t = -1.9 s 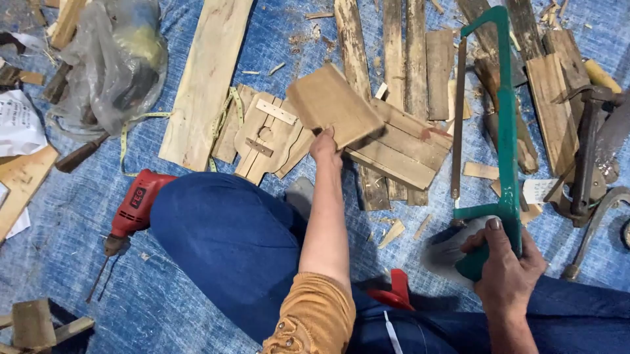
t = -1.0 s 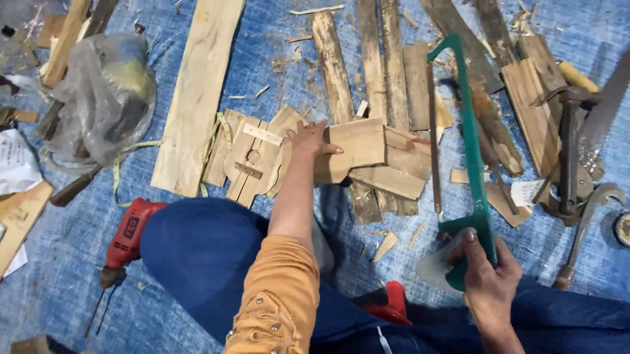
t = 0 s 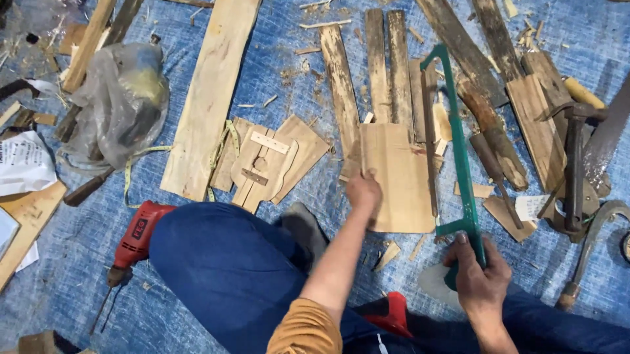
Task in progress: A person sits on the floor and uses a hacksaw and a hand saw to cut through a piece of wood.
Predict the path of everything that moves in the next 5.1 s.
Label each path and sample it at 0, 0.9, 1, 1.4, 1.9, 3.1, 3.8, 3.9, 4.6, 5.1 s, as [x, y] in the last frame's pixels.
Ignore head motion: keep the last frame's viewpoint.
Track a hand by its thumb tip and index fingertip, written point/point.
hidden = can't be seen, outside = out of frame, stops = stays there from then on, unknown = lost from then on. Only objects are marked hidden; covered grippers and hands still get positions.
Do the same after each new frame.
green hacksaw: [461, 162] [412, 157] [411, 159] [409, 158] [401, 146] [404, 152] [389, 124] [394, 140] [412, 175] [402, 148]
paddle-shaped wooden board: [397, 180] [403, 183] [403, 186] [409, 185] [408, 186] [411, 186] [411, 186] [412, 186] [410, 185] [415, 190]
left hand: [366, 175]/[368, 172] [379, 163]/[373, 142] [382, 162]/[377, 147] [380, 156]/[371, 140] [380, 156]/[373, 142] [382, 159]/[373, 142] [381, 158]/[375, 144] [382, 159]/[376, 145] [381, 160]/[372, 143] [384, 162]/[378, 149]
right hand: [461, 239]/[453, 253] [423, 231]/[423, 239] [423, 232]/[423, 239] [420, 237]/[424, 238] [411, 218]/[412, 231] [419, 226]/[419, 232] [400, 189]/[403, 203] [401, 215]/[409, 224] [425, 266]/[428, 265] [407, 221]/[416, 230]

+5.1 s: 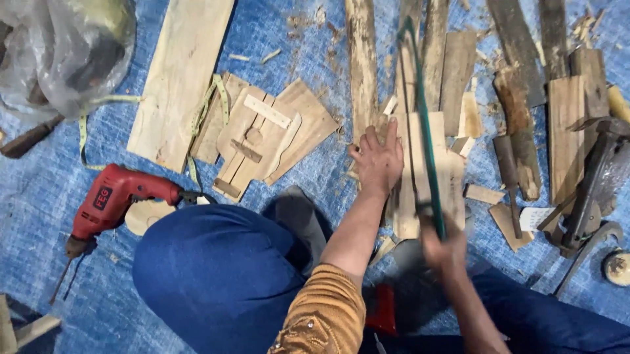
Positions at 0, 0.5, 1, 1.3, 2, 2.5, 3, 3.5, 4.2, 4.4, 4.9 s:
green hacksaw: [425, 130] [420, 85] [419, 97] [422, 127] [429, 151] [418, 107] [419, 91] [432, 157] [422, 98] [424, 103] [420, 85]
right hand: [416, 213]/[421, 221] [422, 159]/[420, 180] [417, 184]/[419, 192] [420, 208]/[427, 215] [429, 245]/[435, 238] [420, 192]/[421, 205] [418, 175]/[419, 183] [430, 249]/[432, 244] [421, 186]/[426, 201] [423, 193]/[424, 209] [421, 167]/[423, 173]

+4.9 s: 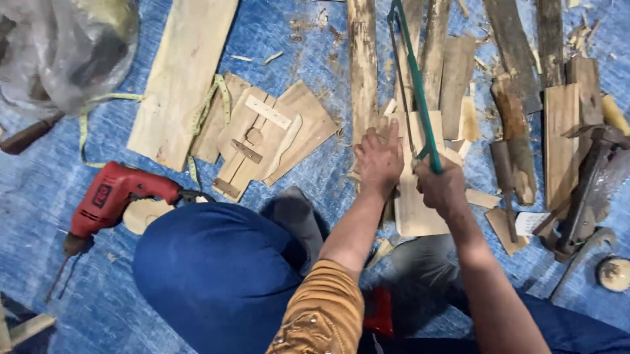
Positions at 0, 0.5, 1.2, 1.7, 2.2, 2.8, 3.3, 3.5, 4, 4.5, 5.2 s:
green hacksaw: [417, 87] [416, 94] [418, 116] [429, 173] [425, 104] [443, 112] [450, 110] [441, 96] [446, 105] [427, 111] [426, 130]
paddle-shaped wooden board: [425, 175] [422, 178] [422, 173] [424, 170] [423, 174] [422, 179] [423, 174] [423, 173] [423, 172] [425, 172] [424, 162]
left hand: [400, 140]/[395, 121] [399, 142]/[392, 124] [396, 139]/[390, 120] [399, 135]/[394, 117] [402, 138]/[397, 122] [402, 153]/[393, 135] [408, 155]/[391, 133] [406, 152]/[391, 131] [404, 152]/[397, 133] [403, 152]/[396, 134] [399, 147]/[392, 130]
right hand: [417, 166]/[419, 173] [413, 173]/[418, 173] [412, 203]/[425, 209] [425, 278]/[431, 277] [420, 183]/[422, 193] [425, 190]/[424, 202] [430, 181]/[431, 194] [429, 181]/[430, 193] [430, 177]/[430, 190] [418, 199]/[423, 207] [421, 216]/[425, 225]

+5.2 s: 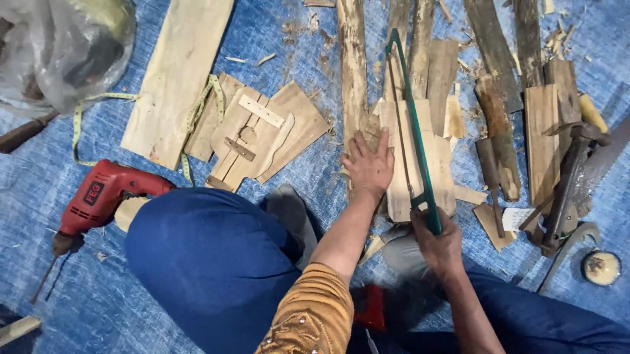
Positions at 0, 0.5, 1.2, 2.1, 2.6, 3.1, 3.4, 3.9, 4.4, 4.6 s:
green hacksaw: [415, 131] [414, 137] [407, 109] [405, 119] [399, 90] [403, 88] [416, 148] [407, 132] [403, 99] [416, 151]
left hand: [390, 149]/[384, 132] [391, 146]/[372, 128] stops
right hand: [412, 214]/[416, 222] [400, 217]/[402, 228] [397, 187]/[402, 200] [398, 203]/[403, 215] [392, 170]/[398, 180] [396, 163]/[401, 175] [408, 243]/[415, 246] [399, 219]/[408, 223] [394, 184]/[400, 193] [402, 243]/[413, 242]

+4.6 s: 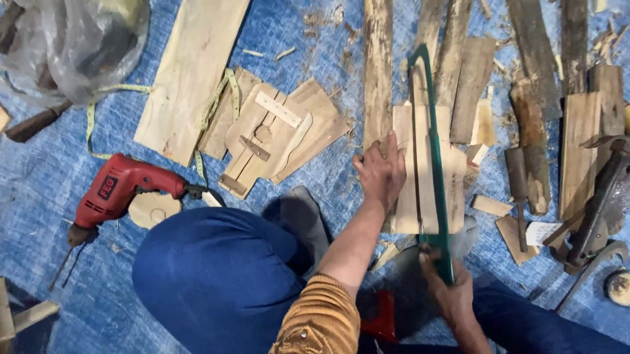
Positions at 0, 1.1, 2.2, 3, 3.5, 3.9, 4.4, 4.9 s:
green hacksaw: [435, 159] [421, 115] [419, 82] [438, 108] [436, 97] [440, 163] [436, 156] [429, 111]
paddle-shaped wooden board: [425, 171] [423, 175] [422, 169] [430, 175] [427, 187] stops
left hand: [402, 150]/[392, 134] [398, 152]/[391, 137] [397, 148]/[389, 134] [401, 120]/[390, 110] [403, 123]/[395, 114] [405, 126]/[397, 114] [404, 120]/[398, 115] [401, 121]/[395, 119]
right hand: [414, 256]/[425, 255] [411, 206]/[417, 214] [409, 158]/[412, 166] [422, 186]/[423, 202] [422, 172]/[423, 178] [429, 266]/[429, 271] [422, 257]/[427, 259] [419, 203]/[424, 212]

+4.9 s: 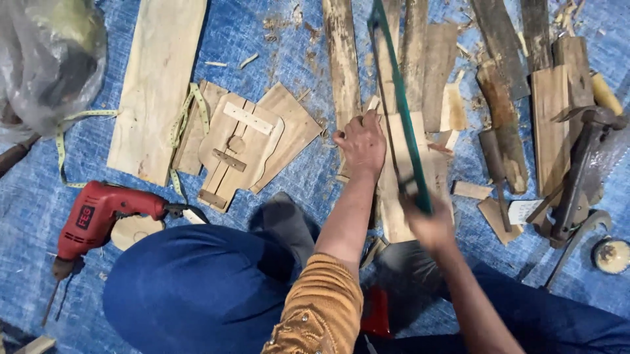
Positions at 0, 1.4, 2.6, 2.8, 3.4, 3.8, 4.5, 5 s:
green hacksaw: [403, 103] [428, 108] [390, 119] [399, 168] [406, 151] [380, 84] [381, 88] [394, 123]
paddle-shaped wooden board: [411, 179] [418, 191] [407, 184] [406, 184] [410, 183] [405, 187] [408, 179] [407, 180]
left hand: [376, 116]/[371, 114] [378, 153]/[371, 133] [367, 121]/[364, 128] [366, 125]/[362, 125] [369, 122]/[368, 127] [367, 124]/[363, 130] [364, 115]/[363, 125] [366, 116]/[365, 125]
right hand: [403, 197]/[409, 205] [416, 189]/[421, 194] [395, 217]/[401, 222] [411, 266]/[412, 268] [408, 246]/[414, 247] [394, 174]/[395, 179] [390, 177]/[393, 189] [395, 216]/[404, 217]

